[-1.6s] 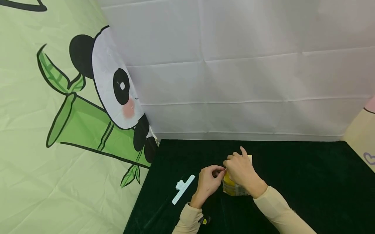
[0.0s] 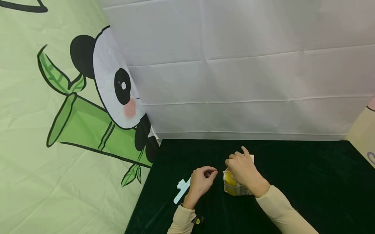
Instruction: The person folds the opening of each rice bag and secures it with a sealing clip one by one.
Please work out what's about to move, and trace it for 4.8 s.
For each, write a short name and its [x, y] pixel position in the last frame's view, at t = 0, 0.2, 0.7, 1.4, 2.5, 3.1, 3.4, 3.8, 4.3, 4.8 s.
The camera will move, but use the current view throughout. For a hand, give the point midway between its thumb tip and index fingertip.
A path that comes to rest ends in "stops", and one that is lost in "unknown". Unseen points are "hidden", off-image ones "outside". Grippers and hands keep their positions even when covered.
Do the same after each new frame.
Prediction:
left hand: [212, 171] [210, 171] [204, 172] [198, 173] [185, 174] [179, 177] [179, 178] [179, 179] [180, 180] [182, 180]

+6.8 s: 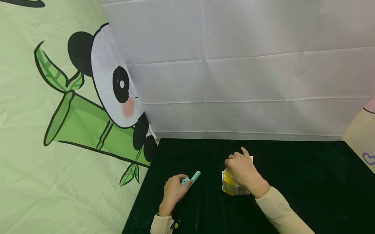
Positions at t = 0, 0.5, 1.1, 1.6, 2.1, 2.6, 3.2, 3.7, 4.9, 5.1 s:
light blue sealing clip: [189, 182] [193, 182] [194, 180] [195, 180] [196, 180] [196, 179] [198, 179] [202, 180] [207, 181] [207, 181]
left hand: [185, 178] [188, 178] [188, 177] [189, 177] [190, 177] [189, 176] [192, 176] [195, 177] [200, 178] [200, 178]

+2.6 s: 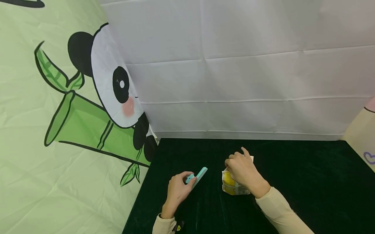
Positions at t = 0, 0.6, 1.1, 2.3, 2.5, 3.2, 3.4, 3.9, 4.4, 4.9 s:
light blue sealing clip: [196, 178] [199, 179] [202, 180] [207, 181] [208, 181] [210, 182] [210, 181] [211, 180] stops
left hand: [190, 175] [193, 176] [196, 177] [200, 178] [201, 178] [204, 178] [204, 178] [204, 176] stops

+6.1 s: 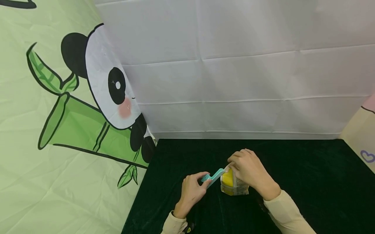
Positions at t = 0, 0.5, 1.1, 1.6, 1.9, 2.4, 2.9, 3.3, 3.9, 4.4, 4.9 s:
right hand: [224, 165] [228, 159] [235, 156] [239, 164] [239, 172] [237, 179] stops

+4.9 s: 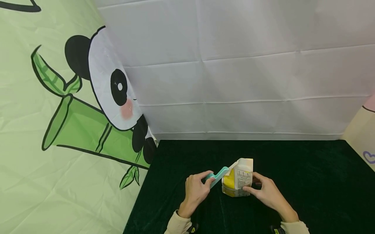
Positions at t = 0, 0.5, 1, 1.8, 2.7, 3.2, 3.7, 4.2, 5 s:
light blue sealing clip: [216, 177] [217, 176] [217, 175] [218, 175] [220, 173] [221, 172] [221, 172] [222, 171] [224, 170]
left hand: [209, 175] [209, 174] [210, 173] [211, 173] [212, 171] [213, 170] [214, 170] [215, 169] [215, 168]

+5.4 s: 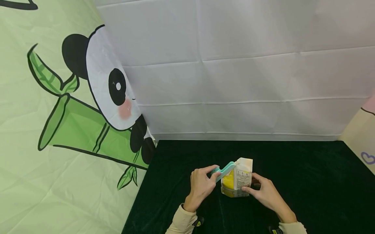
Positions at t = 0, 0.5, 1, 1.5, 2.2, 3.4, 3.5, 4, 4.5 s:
light blue sealing clip: [222, 172] [223, 171] [223, 172] [223, 171] [225, 171] [226, 169] [226, 169] stops

